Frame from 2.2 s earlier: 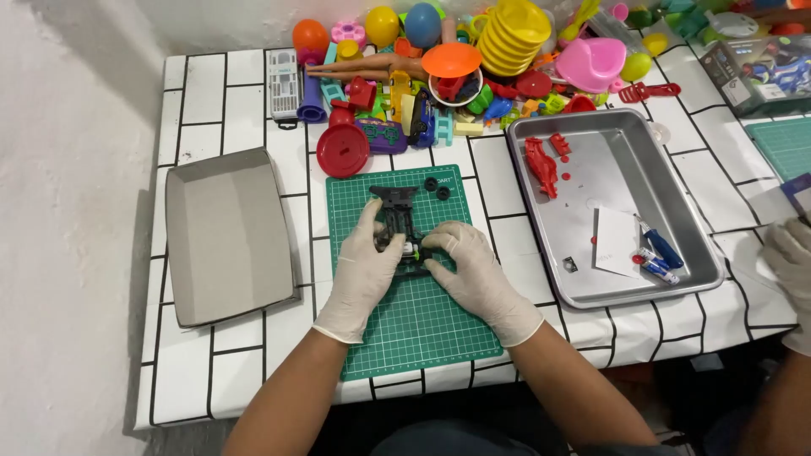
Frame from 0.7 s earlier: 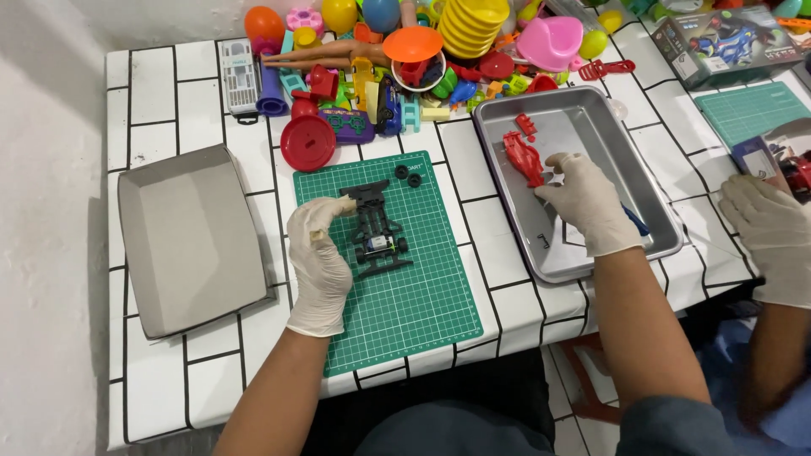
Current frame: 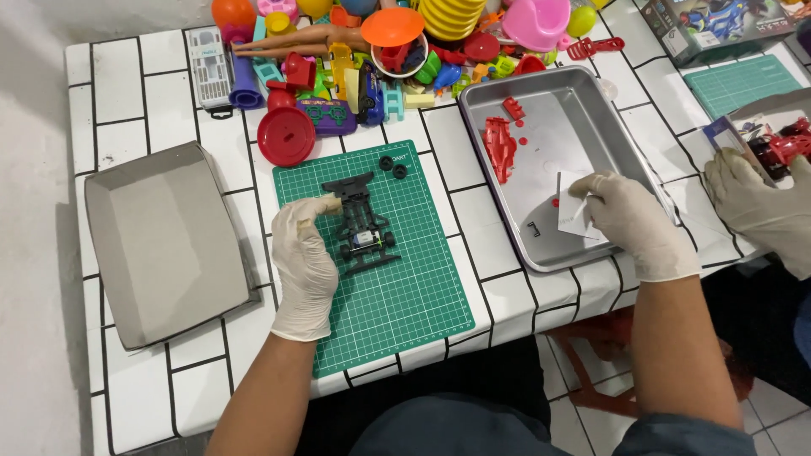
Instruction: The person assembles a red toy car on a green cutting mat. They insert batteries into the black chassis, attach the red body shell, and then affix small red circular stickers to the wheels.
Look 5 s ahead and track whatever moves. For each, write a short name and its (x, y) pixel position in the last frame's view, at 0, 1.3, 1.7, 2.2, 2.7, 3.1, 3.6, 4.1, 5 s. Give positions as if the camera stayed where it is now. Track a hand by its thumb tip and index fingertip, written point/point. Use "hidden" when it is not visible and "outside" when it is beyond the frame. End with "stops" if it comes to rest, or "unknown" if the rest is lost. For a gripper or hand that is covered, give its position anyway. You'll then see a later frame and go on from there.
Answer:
black toy wheel: (387, 163) (387, 163) (387, 163) (387, 163) (387, 163) (387, 163) (366, 151) (342, 176) (356, 178)
thin metal axle: hidden hidden hidden (510, 204) (517, 205) (479, 193) (420, 175) (368, 182) (368, 185)
blue and white battery: hidden (581, 206) hidden hidden hidden hidden (568, 239) stops
left hand: (302, 229)/(336, 207) (299, 210)/(336, 204) (307, 203)/(331, 196) (307, 202)/(331, 199) (304, 199)/(318, 195) (374, 166)/(374, 148) (372, 157)/(365, 138) (335, 174)/(338, 157) (356, 180)/(350, 175)
right hand: (602, 202)/(572, 196) (572, 217)/(575, 202) (523, 241)/(520, 221) (522, 215)/(530, 218) (523, 220)/(527, 219) (515, 196)/(516, 172) (414, 182)/(403, 176) (374, 188)/(368, 180) (377, 193)/(372, 190)

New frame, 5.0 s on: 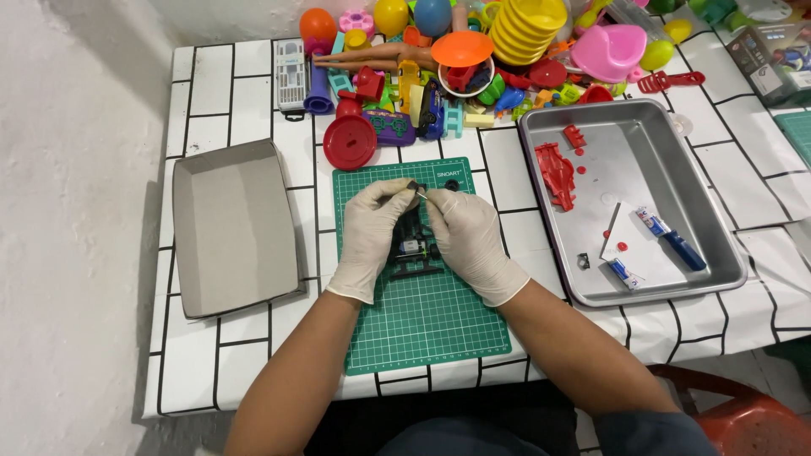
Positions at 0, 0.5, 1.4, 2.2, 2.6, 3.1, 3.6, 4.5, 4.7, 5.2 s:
black toy car chassis: (411, 237) (411, 237) (411, 236) (410, 216) (409, 223) stops
black toy wheel: (413, 187) (427, 181) hidden hidden hidden hidden hidden (435, 227) stops
thin metal axle: (423, 195) (434, 187) hidden hidden hidden hidden hidden (450, 242) stops
blue and white battery: (650, 222) (650, 222) (650, 222) (650, 222) (650, 222) (650, 222) (650, 222) (604, 192) (494, 212) (449, 190)
left hand: (413, 189)/(407, 184) (429, 191)/(420, 176) (400, 210)/(403, 182) (402, 202)/(389, 157) (404, 196)/(398, 162) (409, 197)/(399, 165) (406, 197)/(397, 168) (404, 198)/(411, 197) (412, 196)/(406, 194) (410, 196)/(405, 195)
right hand: (431, 205)/(426, 200) (440, 194)/(431, 190) (418, 209)/(411, 190) (421, 203)/(415, 168) (426, 207)/(413, 173) (426, 202)/(411, 171) (463, 197)/(457, 177) (612, 187)/(603, 172) (483, 225)/(475, 196) (454, 183)/(448, 158)

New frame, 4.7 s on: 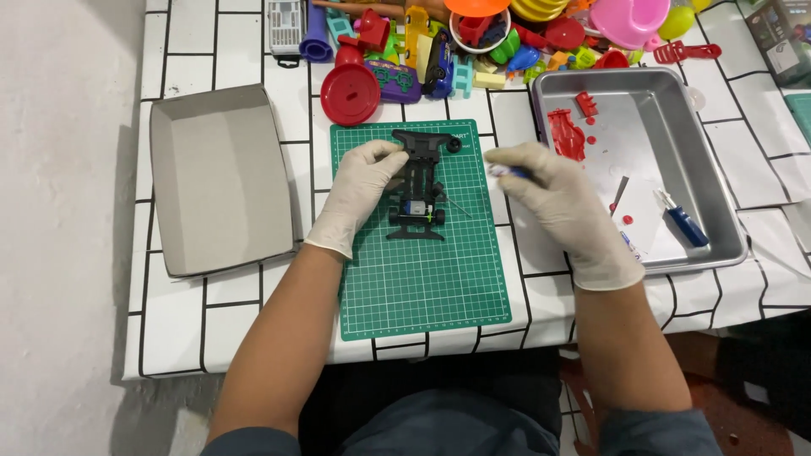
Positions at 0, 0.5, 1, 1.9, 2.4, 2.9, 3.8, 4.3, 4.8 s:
black toy car chassis: (418, 184) (418, 184) (416, 186) (411, 183) (413, 182) (429, 168) stops
blue and white battery: (509, 171) (458, 146) (444, 152) (414, 176) (414, 173) (425, 163) stops
left hand: (417, 153)/(409, 152) (414, 153)/(408, 153) (409, 153)/(404, 154) (409, 152)/(401, 153) (403, 150)/(398, 149) (432, 163)/(428, 138) (434, 173)/(428, 139) (431, 176)/(427, 143) (433, 169)/(425, 145)
right hand: (496, 185)/(489, 153) (465, 140)/(459, 113) (448, 170)/(442, 140) (420, 203)/(417, 173) (416, 196)/(413, 169) (425, 186)/(458, 137) (420, 188)/(431, 166) (421, 182)/(431, 165) (506, 191)/(506, 174)

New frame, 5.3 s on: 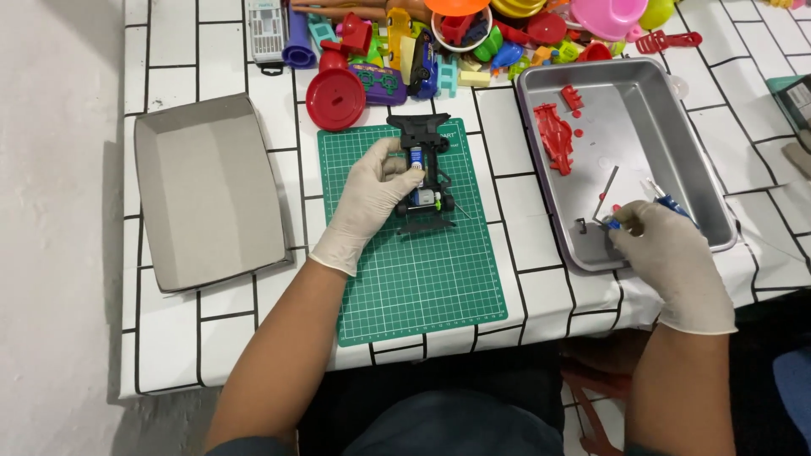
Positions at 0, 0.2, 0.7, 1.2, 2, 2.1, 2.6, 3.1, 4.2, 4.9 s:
black toy car chassis: (422, 174) (425, 175) (423, 168) (427, 177) (430, 192) (430, 191) (422, 175) (420, 165) (426, 166) (428, 179)
blue and white battery: (417, 165) (419, 165) (416, 160) (421, 166) (428, 177) (429, 174) (416, 161) (414, 155) (421, 161) (421, 174)
blue and white battery: (613, 224) (586, 190) (481, 135) (467, 144) (453, 176) (455, 176) (473, 158) (458, 148) (433, 163) (434, 170)
left hand: (424, 169)/(421, 146) (427, 169)/(423, 145) (430, 171)/(419, 138) (436, 175)/(425, 149) (441, 189)/(429, 167) (444, 185)/(430, 164) (429, 172)/(418, 149) (425, 163)/(417, 134) (433, 168)/(424, 139) (449, 188)/(432, 146)
right hand: (616, 232)/(619, 225) (581, 201)/(585, 165) (482, 137)/(473, 100) (449, 161)/(443, 116) (442, 171)/(438, 142) (443, 169)/(440, 140) (453, 166)/(453, 123) (444, 159)/(454, 133) (430, 160)/(436, 140) (440, 154)/(444, 138)

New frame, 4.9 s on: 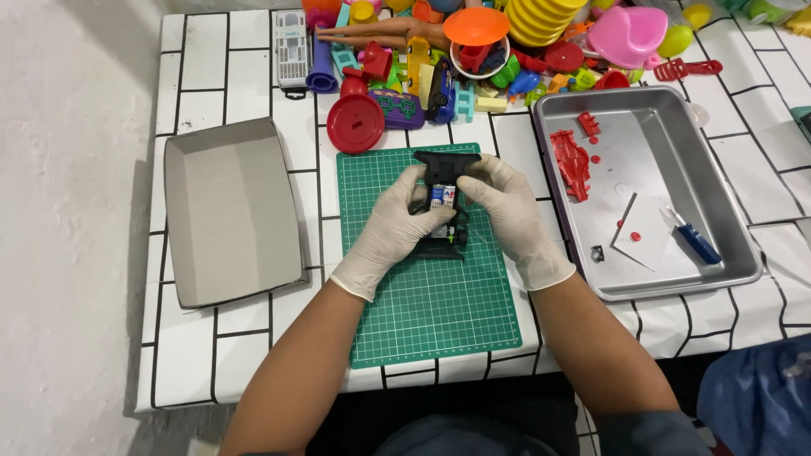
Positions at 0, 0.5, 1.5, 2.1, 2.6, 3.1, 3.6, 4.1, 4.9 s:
blue and white battery: (436, 200) (440, 203) (439, 203) (440, 203) (441, 202) (431, 190) (439, 191) (437, 189) (455, 187)
blue and white battery: (449, 199) (452, 202) (451, 204) (451, 204) (453, 203) (441, 189) (449, 189) (477, 184) (480, 196)
left hand: (464, 215)/(447, 174) (464, 218)/(451, 168) (462, 220)/(450, 172) (461, 220)/(450, 174) (464, 218)/(453, 169) (455, 205)/(438, 162) (452, 200)/(451, 163) (442, 196)/(439, 165) (438, 187)/(436, 164)
right hand: (455, 180)/(460, 165) (453, 182)/(460, 176) (446, 187)/(454, 178) (448, 187)/(456, 178) (450, 183)/(459, 177) (451, 185)/(456, 173) (442, 196)/(449, 178) (477, 176)/(472, 156) (455, 197)/(455, 192)

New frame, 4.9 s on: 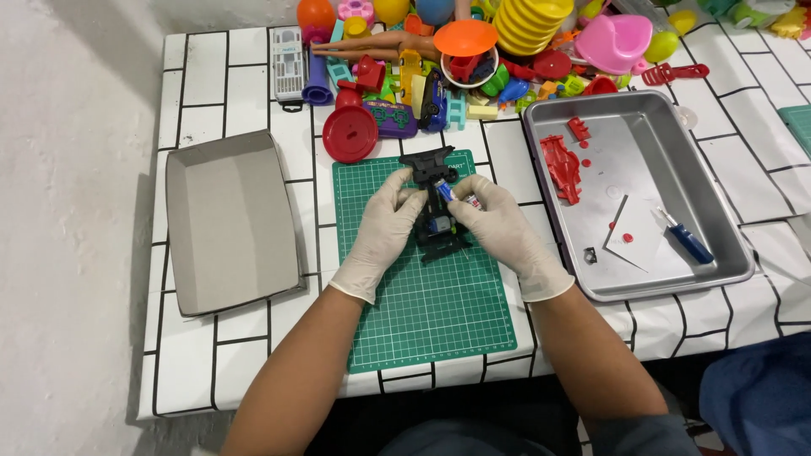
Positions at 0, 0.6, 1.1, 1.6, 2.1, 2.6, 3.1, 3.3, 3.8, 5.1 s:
black toy car chassis: (436, 204) (420, 207) (411, 211) (412, 199) (410, 194) (414, 198) (417, 200) (420, 201) (423, 201) (410, 235)
black toy wheel: hidden (450, 220) (450, 220) (461, 190) (475, 153) (483, 157) (478, 162) (469, 163) (457, 172) hidden
thin metal axle: hidden (458, 243) (458, 243) (454, 234) (460, 160) (466, 161) (462, 166) (451, 168) (446, 172) hidden
blue and white battery: (446, 193) (610, 205) (596, 208) (569, 222) (569, 222) (569, 222) (569, 222) (569, 222) (569, 222) hidden
blue and white battery: (471, 201) hidden hidden (647, 233) (647, 233) (647, 233) (647, 233) (647, 233) (647, 233) hidden
left hand: (431, 193)/(429, 171) (406, 192)/(407, 169) (399, 193)/(394, 173) (398, 183)/(392, 162) (396, 177)/(390, 156) (408, 177)/(401, 152) (408, 181)/(402, 154) (410, 183)/(400, 157) (419, 182)/(412, 159) (395, 175)/(445, 184)
right hand: (448, 203)/(448, 198) (623, 218)/(615, 226) (604, 208)/(633, 199) (448, 212)/(451, 206) (474, 162)/(485, 159) (477, 166)/(487, 166) (476, 170)/(484, 168) (467, 172)/(478, 160) (456, 177)/(458, 158) (420, 207)/(399, 196)

